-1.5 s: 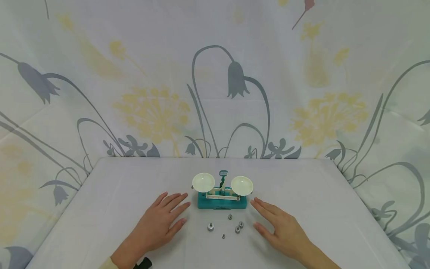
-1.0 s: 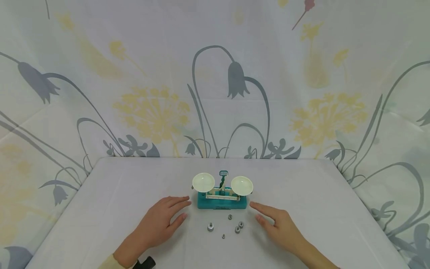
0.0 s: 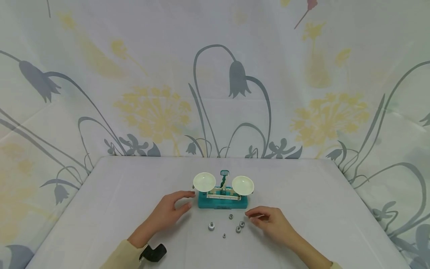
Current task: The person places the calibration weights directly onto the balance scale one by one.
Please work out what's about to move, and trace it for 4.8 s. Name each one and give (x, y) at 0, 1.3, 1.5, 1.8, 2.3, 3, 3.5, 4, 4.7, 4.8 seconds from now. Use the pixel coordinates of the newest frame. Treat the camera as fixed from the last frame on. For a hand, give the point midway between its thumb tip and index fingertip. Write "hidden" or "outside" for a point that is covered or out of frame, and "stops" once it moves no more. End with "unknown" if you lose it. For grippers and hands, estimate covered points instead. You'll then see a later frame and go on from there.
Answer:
left hand: (196, 199) (205, 194) stops
right hand: (249, 216) (243, 222) stops

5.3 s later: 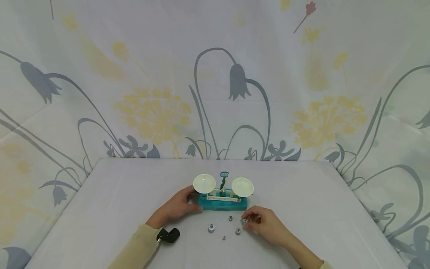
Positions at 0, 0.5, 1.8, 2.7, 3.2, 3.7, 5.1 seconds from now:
small silver calibration weight: (245, 221) (246, 219) (248, 211) (251, 203) (252, 196) (252, 189) (245, 181)
right hand: (245, 220) (246, 218) (248, 211) (251, 203) (252, 196) (252, 190) (245, 181)

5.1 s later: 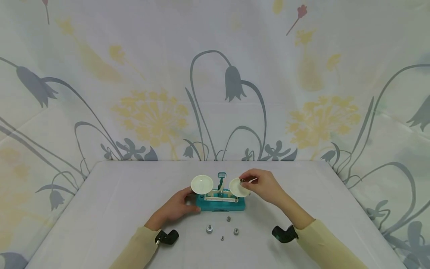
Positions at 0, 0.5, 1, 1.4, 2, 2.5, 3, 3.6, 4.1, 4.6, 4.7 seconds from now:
small silver calibration weight: (242, 182) (239, 182) (237, 185) (236, 188) stops
right hand: (242, 181) (240, 182) (238, 185) (237, 188) (237, 187) (240, 186) (241, 189) (240, 200) (239, 212) (238, 224) (238, 226)

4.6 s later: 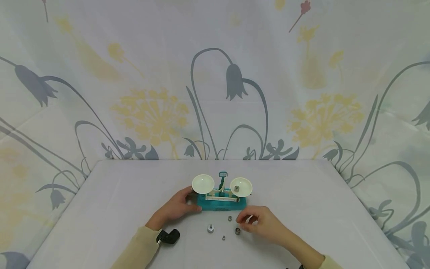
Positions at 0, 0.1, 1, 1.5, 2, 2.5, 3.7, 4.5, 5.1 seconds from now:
right hand: (239, 223) (239, 226) (238, 230) (238, 231) (238, 231) (238, 232) (237, 229) (238, 227) (239, 224)

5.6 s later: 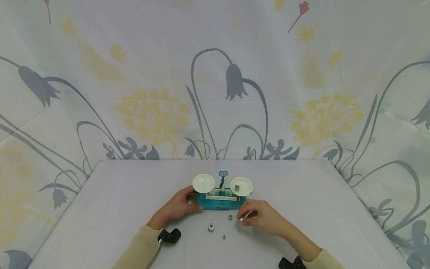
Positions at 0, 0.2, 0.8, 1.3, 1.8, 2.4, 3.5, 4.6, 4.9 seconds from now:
small silver calibration weight: (241, 219) (241, 218) (243, 216) (243, 213) (245, 211) (247, 207) (249, 199) (250, 187) (249, 185)
right hand: (240, 220) (240, 219) (241, 216) (243, 213) (244, 210) (247, 207) (249, 199) (249, 187) (249, 185)

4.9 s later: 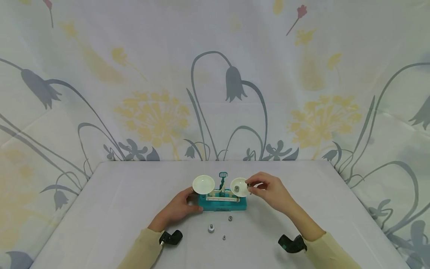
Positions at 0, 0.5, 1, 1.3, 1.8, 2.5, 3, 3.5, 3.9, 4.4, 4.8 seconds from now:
small silver calibration weight: (249, 185) (246, 182) (244, 181) (243, 181) (241, 183) (240, 185) stops

